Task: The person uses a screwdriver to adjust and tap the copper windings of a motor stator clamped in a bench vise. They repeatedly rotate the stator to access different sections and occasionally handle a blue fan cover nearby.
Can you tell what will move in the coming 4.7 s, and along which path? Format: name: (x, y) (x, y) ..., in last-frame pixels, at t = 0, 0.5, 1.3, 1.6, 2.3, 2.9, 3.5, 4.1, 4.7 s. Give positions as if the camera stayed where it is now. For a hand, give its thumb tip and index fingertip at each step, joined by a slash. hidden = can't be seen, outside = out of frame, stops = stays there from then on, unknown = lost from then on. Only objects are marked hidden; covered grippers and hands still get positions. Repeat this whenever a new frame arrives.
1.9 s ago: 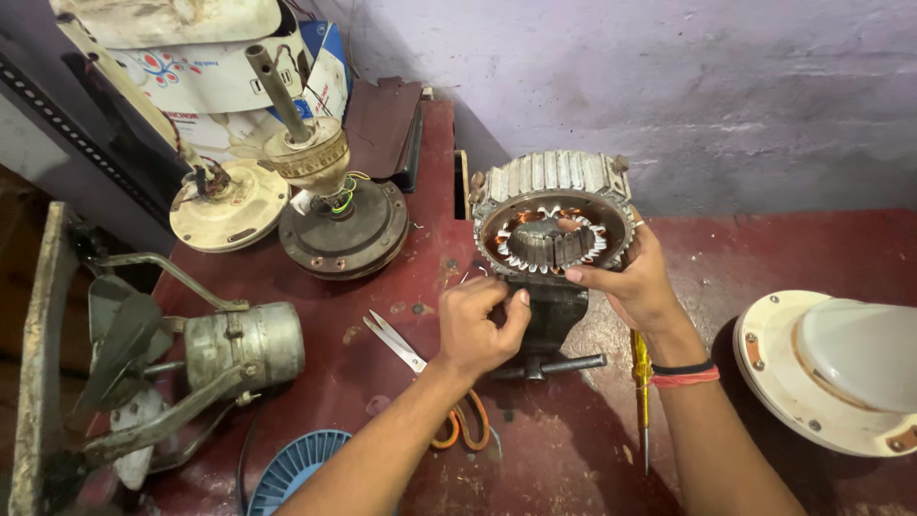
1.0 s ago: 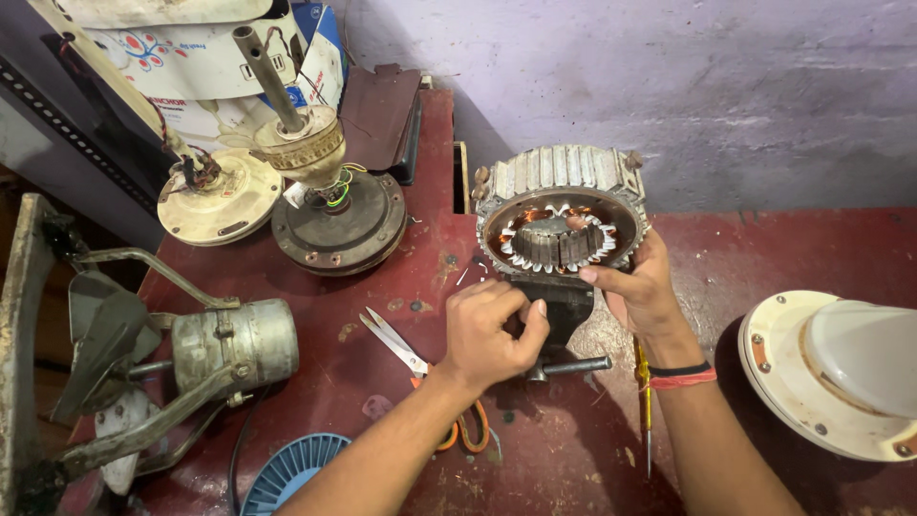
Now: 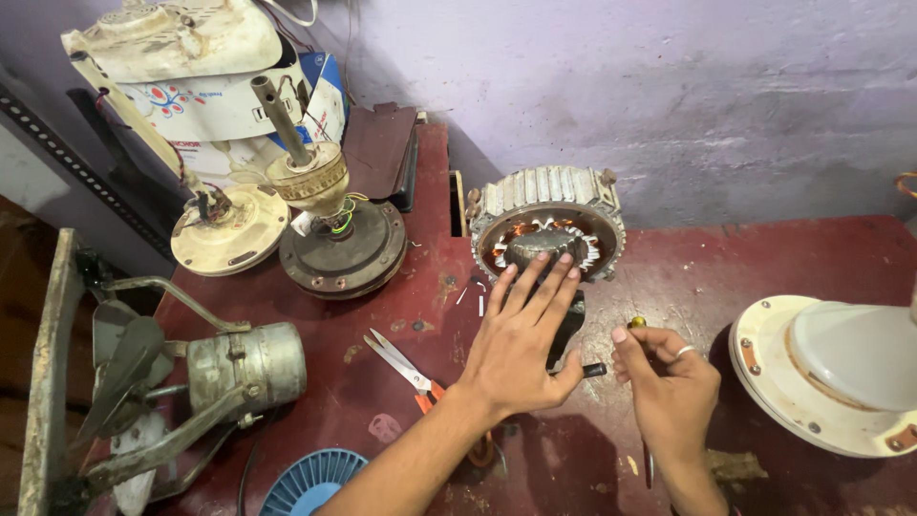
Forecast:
left hand: (575, 352)/(571, 267) (574, 360)/(572, 268) (564, 356)/(600, 287) (568, 361)/(602, 289) (536, 326)/(536, 301) (533, 334)/(549, 281) (523, 323)/(531, 298) (521, 328)/(529, 279) (527, 335)/(537, 278)
right hand: (620, 334)/(621, 334) (631, 358)/(626, 361) (623, 424)/(639, 421) (623, 385)/(621, 386) (593, 277)/(589, 289) (573, 284)/(583, 274) (575, 316)/(580, 303) (577, 297)/(577, 282) (572, 297)/(571, 284)

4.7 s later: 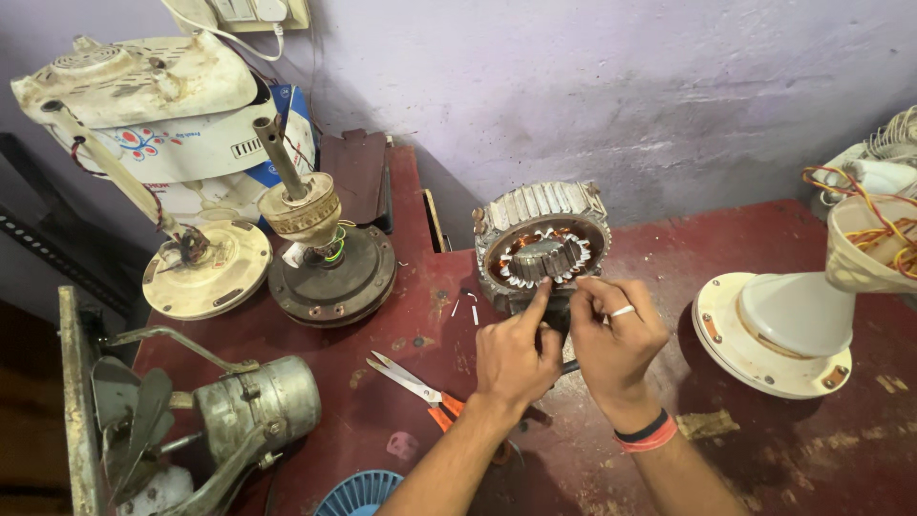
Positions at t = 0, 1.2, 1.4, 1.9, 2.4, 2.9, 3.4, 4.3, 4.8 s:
left hand: (545, 328)/(546, 276) (485, 191)/(519, 220) (511, 197)/(539, 228) (506, 197)/(534, 218) (499, 198)/(529, 218) (501, 195)/(525, 221) (504, 194)/(529, 210) (512, 201)/(532, 204) (510, 196)/(532, 202)
right hand: (583, 288)/(584, 277) (584, 271)/(584, 271) (583, 267)/(585, 267) (564, 306)/(573, 286) (566, 296)/(569, 288) (569, 294)/(574, 290) (582, 290)/(584, 290) (587, 307)/(587, 314) (561, 283)/(612, 205)

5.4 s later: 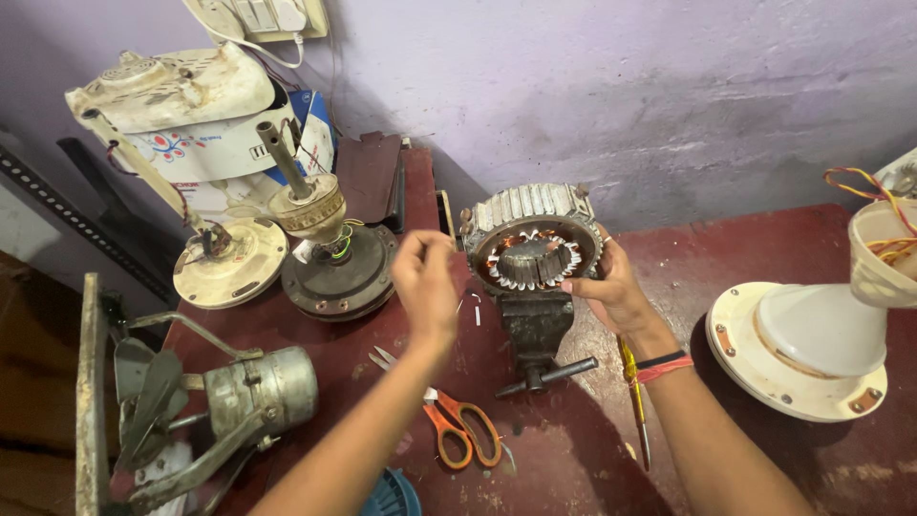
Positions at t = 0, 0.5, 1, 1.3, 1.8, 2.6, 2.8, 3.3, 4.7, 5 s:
left hand: (444, 241)/(451, 248) (581, 342)/(560, 330) (582, 374)/(574, 346) (570, 344)/(548, 340) (592, 378)/(591, 368) (602, 442)/(621, 432) (609, 454)/(625, 445) (522, 307)/(517, 321) (284, 230)/(312, 237) (166, 183)/(205, 187)
right hand: (565, 286)/(565, 225) (563, 284)/(567, 230) (564, 286)/(568, 230) (564, 287)/(567, 232) (559, 286)/(566, 230) (561, 290)/(566, 234) (560, 294)/(563, 236) (558, 291)/(562, 241) (592, 413)/(605, 408) (581, 418)/(595, 418)

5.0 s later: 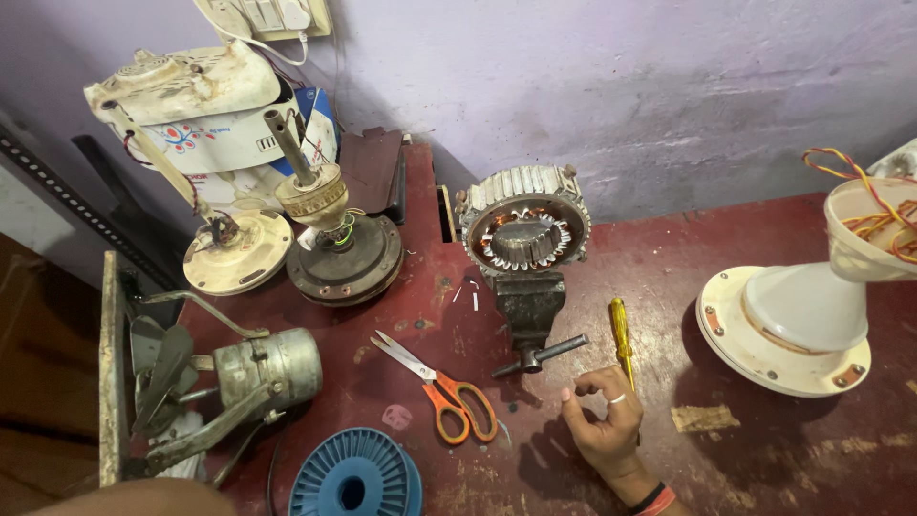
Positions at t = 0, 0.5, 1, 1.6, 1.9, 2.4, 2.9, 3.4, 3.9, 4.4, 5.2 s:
left hand: (183, 149)/(217, 155) (134, 112)/(169, 115) (90, 85)/(128, 88) (129, 109)/(163, 107) (125, 107)/(157, 103) (434, 240)/(439, 239) (525, 300)/(538, 263) (536, 301)/(548, 260) (529, 299)/(536, 272) (526, 296)/(534, 264) (534, 304)/(545, 267)
right hand: (568, 388)/(581, 387) (565, 391)/(577, 387) (564, 392)/(575, 386) (563, 392)/(576, 385) (566, 394)/(576, 388) (595, 285)/(603, 284) (556, 281)/(573, 278) (555, 279)/(579, 251) (553, 262)/(559, 200) (556, 263)/(565, 201) (575, 267)/(602, 231)

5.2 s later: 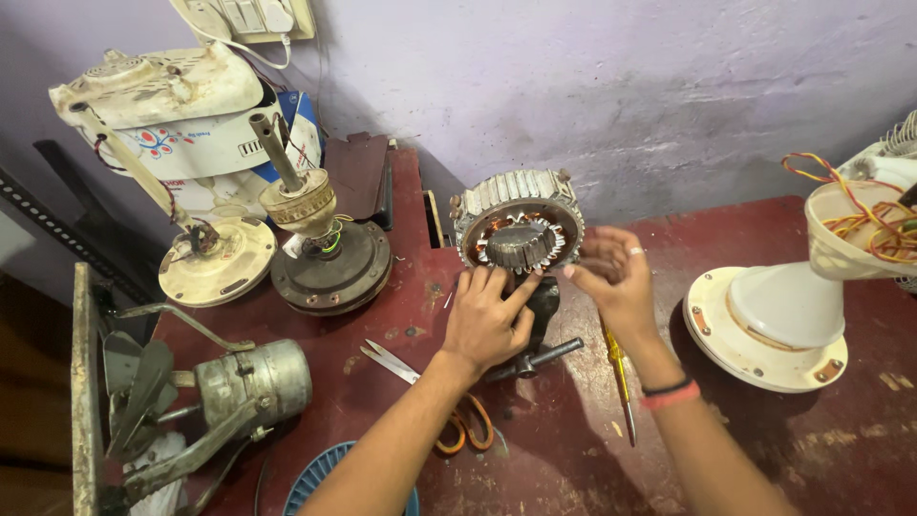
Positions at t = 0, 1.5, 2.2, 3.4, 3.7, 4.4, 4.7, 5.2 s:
left hand: (528, 308)/(538, 272) (509, 305)/(516, 269) (509, 305)/(525, 252) (498, 300)/(509, 256) (498, 299)/(508, 254) (513, 292)/(525, 246) (512, 273)/(522, 247) (503, 272)/(522, 245)
right hand: (567, 271)/(591, 235) (558, 282)/(561, 277) (529, 250)/(539, 251) (548, 276)/(553, 268) (546, 274)/(553, 266) (541, 273)/(547, 268) (544, 276)/(552, 271) (533, 290)/(527, 296)

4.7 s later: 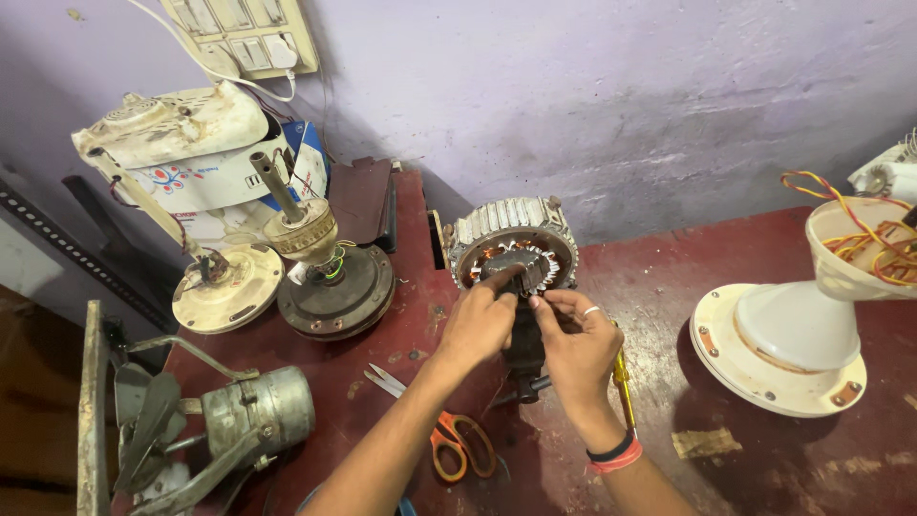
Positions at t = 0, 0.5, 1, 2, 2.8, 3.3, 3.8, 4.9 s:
left hand: (505, 298)/(517, 270) (498, 296)/(518, 267) (500, 296)/(504, 281) (515, 287)/(510, 287) (522, 283)/(522, 282) (532, 321)/(520, 312) (520, 298)/(515, 315) (521, 285)/(527, 294)
right hand: (538, 300)/(546, 295) (528, 313)/(523, 319) (531, 301)/(527, 307) (538, 293)/(535, 295) (544, 286)/(544, 288) (541, 285)/(543, 291) (575, 272)/(572, 281) (596, 202)/(532, 227)

